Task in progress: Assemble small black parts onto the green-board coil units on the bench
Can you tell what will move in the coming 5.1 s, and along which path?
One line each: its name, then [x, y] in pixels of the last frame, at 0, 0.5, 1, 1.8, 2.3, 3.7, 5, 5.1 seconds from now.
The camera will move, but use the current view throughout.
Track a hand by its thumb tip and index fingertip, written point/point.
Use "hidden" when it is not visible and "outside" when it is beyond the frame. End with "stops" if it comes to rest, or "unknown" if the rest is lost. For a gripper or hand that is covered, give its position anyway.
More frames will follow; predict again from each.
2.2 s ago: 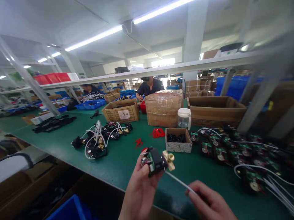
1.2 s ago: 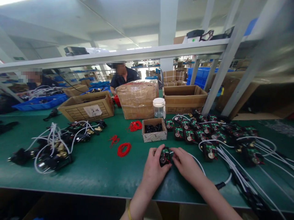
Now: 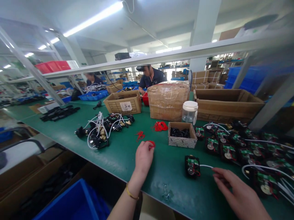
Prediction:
thin red rubber ring: hidden hidden hidden hidden hidden [149, 139] [186, 167] [188, 168]
left hand: [153, 149]/[155, 148] [150, 140]/[152, 140] [152, 144]/[152, 146] [154, 145]/[153, 145] [147, 141]/[148, 142] [148, 129]/[145, 131] [171, 152]/[175, 155] [171, 153]/[178, 156]
right hand: [215, 179]/[211, 172] [216, 183]/[211, 177] [214, 184]/[210, 179] [214, 185]/[208, 180] [206, 190]/[199, 185] [152, 150]/[150, 149] [189, 177]/[185, 165] [193, 179]/[187, 165]

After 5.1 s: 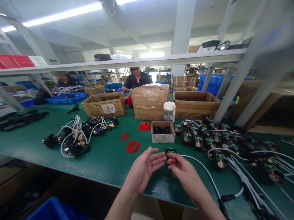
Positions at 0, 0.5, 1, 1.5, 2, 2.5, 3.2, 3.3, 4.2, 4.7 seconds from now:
thin red rubber ring: [166, 158] [171, 162] [175, 175] [173, 156] hidden hidden hidden hidden hidden hidden
left hand: [152, 147]/[158, 150] [174, 165]/[176, 163] [170, 174]/[175, 176] [169, 156]/[172, 157] [168, 150]/[171, 152] [168, 149]/[170, 150] [168, 148]/[169, 150] [168, 148]/[169, 150] [163, 154]/[169, 151] [165, 151]/[169, 149]
right hand: [170, 167]/[166, 156] [174, 165]/[169, 159] [179, 176]/[177, 179] [178, 160]/[174, 160] [176, 154]/[175, 156] [177, 151]/[175, 152] [176, 151]/[175, 151] [175, 151]/[175, 150] stops

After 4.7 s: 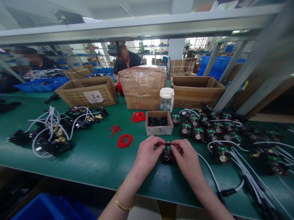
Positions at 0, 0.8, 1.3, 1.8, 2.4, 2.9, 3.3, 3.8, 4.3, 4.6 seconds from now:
right hand: [173, 146]/[170, 145] [173, 146]/[170, 146] [171, 147]/[169, 148] [171, 145]/[167, 146] [170, 145]/[166, 147] [180, 144]/[177, 143] [173, 147]/[173, 144] [173, 145]/[170, 144] [175, 145]/[171, 144] [170, 144]/[170, 144]

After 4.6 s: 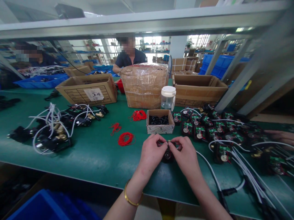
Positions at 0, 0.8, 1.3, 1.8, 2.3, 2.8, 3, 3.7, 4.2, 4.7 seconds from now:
left hand: [164, 144]/[166, 144] [165, 143]/[167, 144] [162, 141]/[166, 143] [163, 146]/[166, 143] [164, 144]/[166, 143] [164, 144]/[166, 143] [163, 146]/[166, 143] [163, 158]/[166, 142] [165, 161]/[166, 143] [165, 161]/[167, 144]
right hand: [171, 143]/[171, 143] [177, 144]/[171, 143] [173, 143]/[171, 144] [172, 144]/[171, 144] [172, 144]/[171, 144] [175, 145]/[172, 143] [176, 146]/[172, 142] [177, 158]/[172, 142] [176, 160]/[172, 142] [176, 160]/[171, 142]

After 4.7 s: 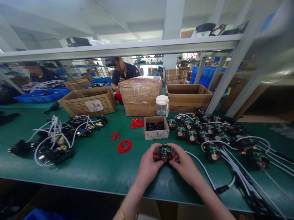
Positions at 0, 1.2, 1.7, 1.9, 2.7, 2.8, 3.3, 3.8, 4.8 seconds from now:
small black plastic part: hidden hidden [176, 143] [181, 148] [174, 154] [174, 154] [174, 153] [168, 155] hidden
right hand: [172, 162]/[167, 146] [150, 125]/[152, 122] [180, 140]/[175, 141] [184, 146]/[179, 145] [174, 157]/[175, 149] [174, 156]/[175, 150] [174, 153]/[174, 152] [168, 155]/[169, 157] [169, 154]/[171, 157]

